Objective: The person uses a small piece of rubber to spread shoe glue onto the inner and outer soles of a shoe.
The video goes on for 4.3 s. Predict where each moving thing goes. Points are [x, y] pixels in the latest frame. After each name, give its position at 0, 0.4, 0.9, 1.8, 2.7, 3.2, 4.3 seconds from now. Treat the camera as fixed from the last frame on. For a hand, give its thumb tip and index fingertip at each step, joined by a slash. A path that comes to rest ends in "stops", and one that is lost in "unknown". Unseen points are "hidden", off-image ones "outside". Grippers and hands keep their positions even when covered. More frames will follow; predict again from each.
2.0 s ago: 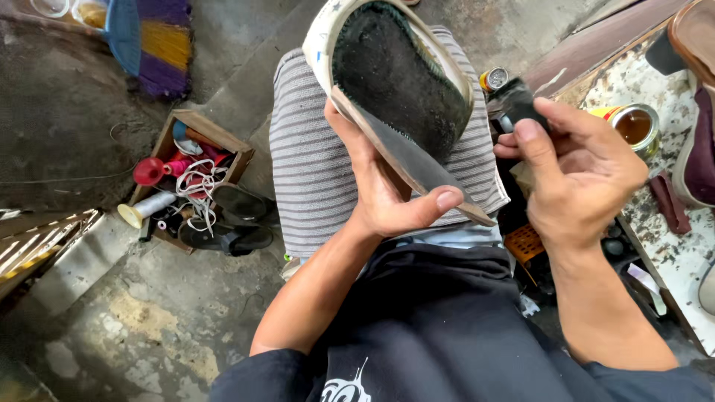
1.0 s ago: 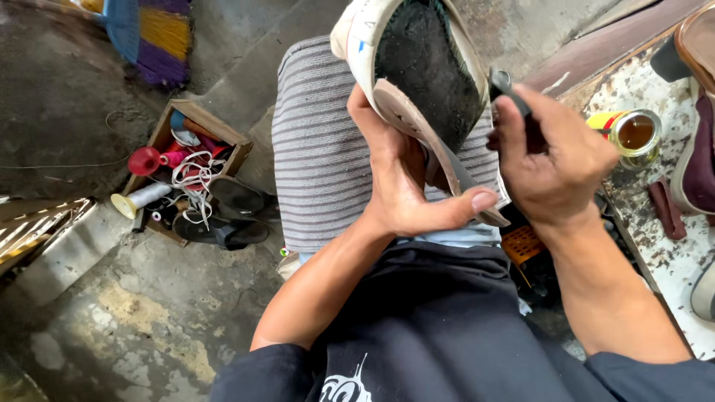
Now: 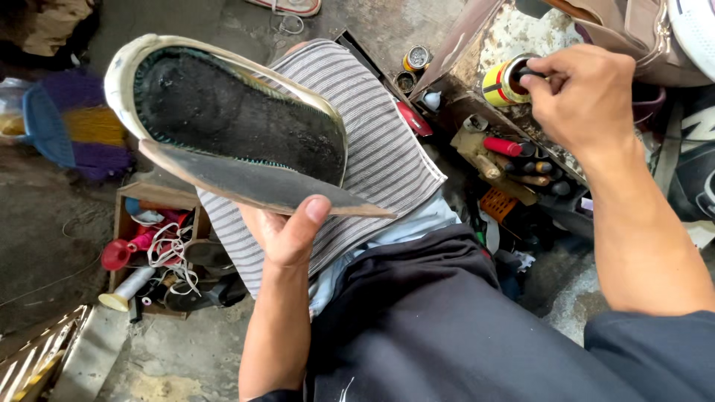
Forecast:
white sneaker with peeling sole: [235, 125] [239, 125] [240, 119] [229, 136] [240, 136] [233, 135] [238, 139]
small black rubber piece: [527, 74] [566, 62] [565, 76] [278, 95] [305, 91] [296, 82] [330, 125]
left hand: [317, 201]/[259, 145] [301, 213]/[241, 157] [293, 203]/[242, 122] [311, 225]/[203, 120] [314, 229]/[212, 118] [295, 237]/[212, 119] [281, 233]/[200, 128]
right hand: [525, 73]/[529, 64] [576, 50]/[591, 33] [589, 67]/[573, 43] [276, 106]/[299, 87] [305, 101]/[325, 95] [303, 77]/[308, 69] [341, 123]/[336, 123]

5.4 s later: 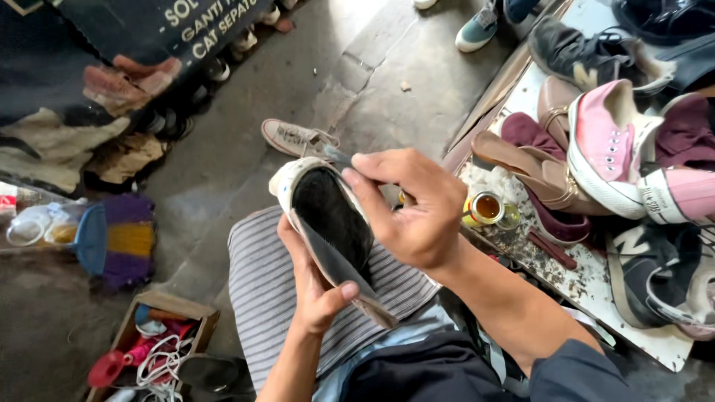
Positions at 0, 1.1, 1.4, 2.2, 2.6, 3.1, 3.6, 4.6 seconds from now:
white sneaker with peeling sole: [327, 227] [301, 235] [302, 236] [308, 237] [320, 232] [318, 230] [320, 234] [317, 239]
small black rubber piece: [337, 156] [493, 198] [489, 200] [506, 223] [411, 212] [359, 207] [318, 201] [313, 227]
left hand: [351, 284]/[304, 205] [288, 287]/[280, 247] [281, 290]/[282, 247] [303, 285]/[288, 243] [330, 287]/[299, 238] [338, 293]/[303, 235] [350, 296]/[307, 227] [342, 306]/[308, 229]
right hand: [350, 169]/[359, 166] [499, 197]/[500, 189] [492, 199]/[493, 195] [512, 215]/[518, 208] [405, 219]/[422, 194] [357, 207]/[361, 200] [339, 211]/[327, 208] [340, 247]/[323, 239]

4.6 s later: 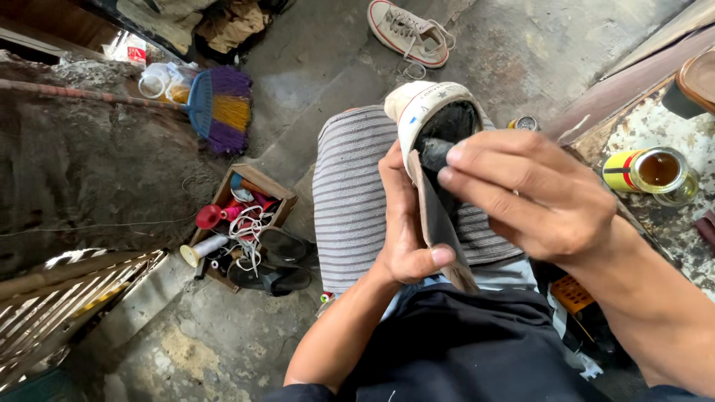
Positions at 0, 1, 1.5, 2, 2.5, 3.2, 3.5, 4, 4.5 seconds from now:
white sneaker with peeling sole: [430, 168] [421, 162] [369, 156] [377, 155] [422, 144] [415, 130] [419, 141] [424, 162] [455, 161]
small black rubber piece: [437, 153] [573, 137] [699, 168] [662, 163] [687, 179] outside [519, 44] [483, 25] [575, 67]
left hand: [444, 257]/[419, 151] [417, 230]/[392, 139] [355, 227]/[353, 183] [392, 219]/[338, 159] [421, 184]/[350, 101] [429, 156]/[343, 87] [436, 173]/[355, 104] [416, 257]/[395, 148] [433, 243]/[422, 122]
right hand: [467, 190]/[444, 172] [580, 141]/[602, 120] [704, 162]/outside [657, 164]/[660, 155] [698, 178]/outside outside [525, 73]/[551, 57] [497, 44]/[511, 27] [579, 91]/[611, 78]

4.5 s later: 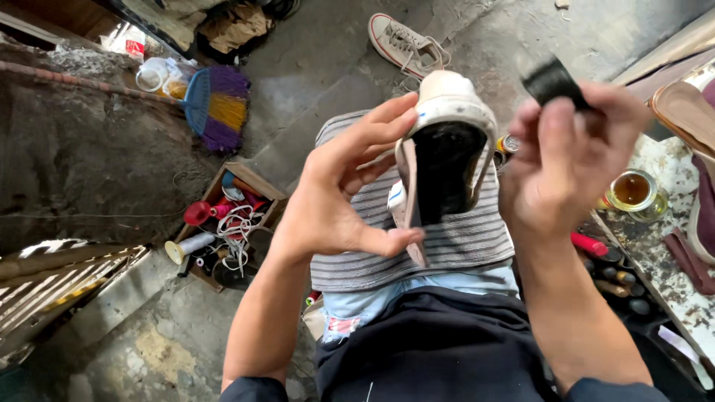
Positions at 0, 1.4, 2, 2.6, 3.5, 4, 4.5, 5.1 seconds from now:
white sneaker with peeling sole: [444, 162] [453, 142] [459, 142] [457, 146] [443, 148] [444, 148] [436, 147] [442, 151]
small black rubber piece: [554, 85] [462, 127] [494, 120] [488, 118] [473, 112] [460, 109] [444, 116] [462, 107]
left hand: [419, 238]/[415, 124] [445, 204]/[440, 173] [448, 197]/[443, 170] [450, 201]/[442, 174] [444, 201]/[432, 174] [445, 201]/[434, 171] [436, 203]/[426, 173] [438, 203]/[428, 173]
right hand: [557, 106]/[585, 97] [485, 153]/[457, 154] [519, 137]/[491, 138] [489, 141]/[484, 137] [473, 133]/[484, 130] [475, 135]/[459, 133] [463, 149]/[452, 140] [476, 128]/[469, 126]

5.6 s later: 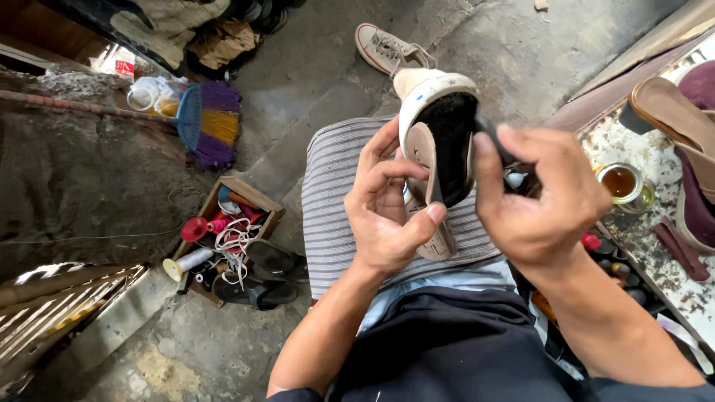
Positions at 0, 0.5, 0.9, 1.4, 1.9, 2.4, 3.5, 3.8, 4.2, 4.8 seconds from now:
white sneaker with peeling sole: [438, 151] [440, 147] [438, 151] [439, 148] [434, 149] [414, 165] [405, 176] [412, 184] [416, 175] [425, 163]
small black rubber piece: [487, 130] [446, 138] [445, 133] [463, 142] [471, 125] [445, 188] [438, 207] [451, 180] [432, 162] [650, 137]
left hand: [439, 205]/[424, 176] [442, 204]/[428, 177] [442, 207]/[427, 179] [444, 206]/[427, 180] [440, 210]/[422, 179] [430, 223]/[343, 113] [405, 202]/[389, 117] [396, 230]/[396, 126] [391, 219]/[409, 114] [391, 210]/[370, 104]
right hand: [481, 137]/[502, 135] [475, 164]/[451, 152] [459, 161]/[451, 147] [466, 154]/[471, 153] [466, 142]/[483, 137] [452, 196]/[451, 186] [450, 225]/[457, 225] [453, 204]/[461, 207] [462, 179]/[442, 180] [667, 140]/[675, 120]

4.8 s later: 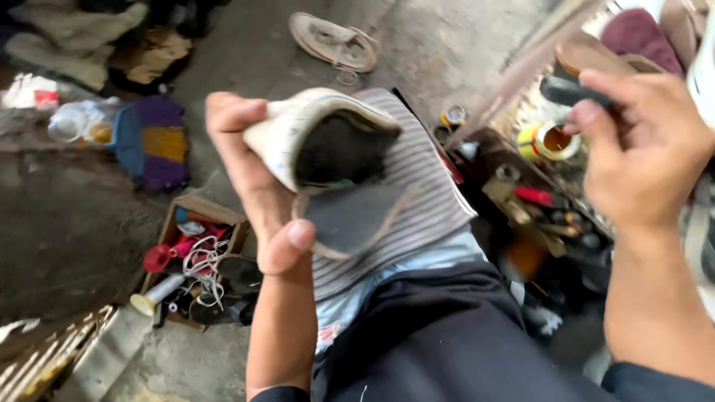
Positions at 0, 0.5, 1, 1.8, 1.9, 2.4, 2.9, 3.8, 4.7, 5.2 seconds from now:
white sneaker with peeling sole: [333, 165] [359, 131] [358, 127] [341, 130] [338, 131] [326, 130] [332, 134] [340, 148] [343, 153] [345, 161]
small black rubber piece: [572, 94] [571, 129] [590, 126] [517, 126] [444, 125] [355, 130] [358, 131] [358, 178] [362, 181] [356, 187]
left hand: [300, 225]/[262, 109] [319, 186]/[287, 84] [317, 178]/[293, 76] [315, 195]/[279, 71] [314, 195]/[281, 71] [312, 193]/[286, 72] [323, 201]/[299, 73] [272, 167]/[310, 108] [271, 145]/[297, 120] [282, 155]/[300, 132]
right hand: [588, 94]/[592, 74] [570, 129]/[577, 119] [598, 118]/[616, 111] [516, 135]/[555, 97] [431, 137]/[457, 103] [352, 139]/[369, 113] [358, 135]/[376, 108] [390, 162]/[375, 175] [363, 194]/[372, 168] [361, 199]/[373, 179]

